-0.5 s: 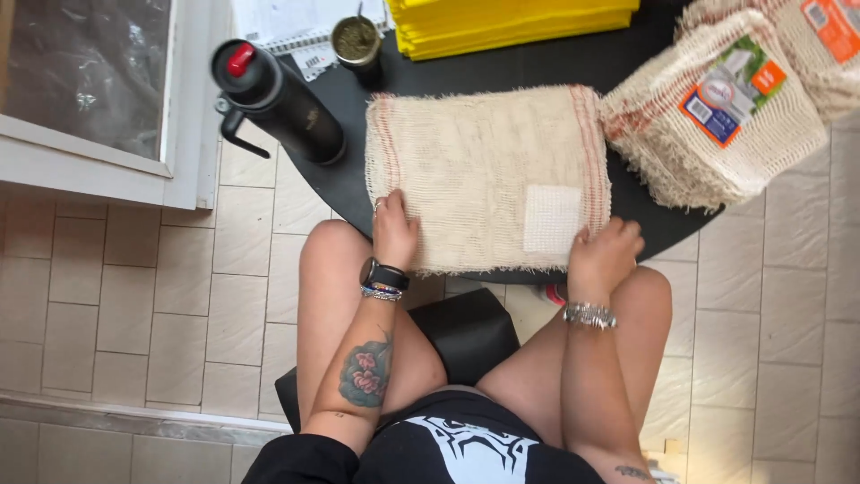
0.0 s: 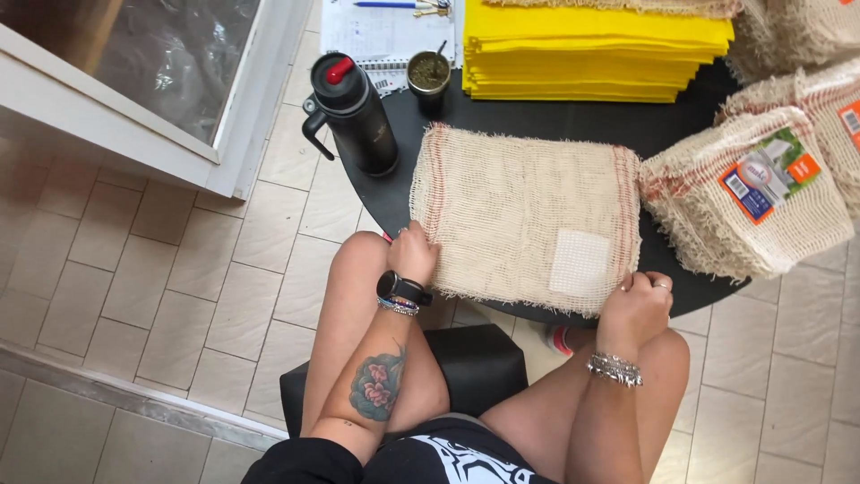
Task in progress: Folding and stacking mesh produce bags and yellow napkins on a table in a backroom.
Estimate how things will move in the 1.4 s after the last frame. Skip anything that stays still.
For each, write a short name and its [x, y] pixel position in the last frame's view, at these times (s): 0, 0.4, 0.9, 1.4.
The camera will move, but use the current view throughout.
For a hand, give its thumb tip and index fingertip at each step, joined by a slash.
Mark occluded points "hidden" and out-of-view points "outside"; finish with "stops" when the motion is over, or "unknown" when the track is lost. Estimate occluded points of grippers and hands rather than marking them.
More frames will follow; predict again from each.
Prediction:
cream mesh cloth with red stripes: [524, 219] [521, 221] [523, 228] [517, 294]
left hand: [437, 246]/[421, 242] [425, 242]/[418, 242] [468, 240]/[465, 233] [535, 300]/[522, 277]
right hand: [628, 279]/[630, 280] [612, 264]/[622, 258] [571, 283]/[571, 275] [544, 338]/[553, 337]

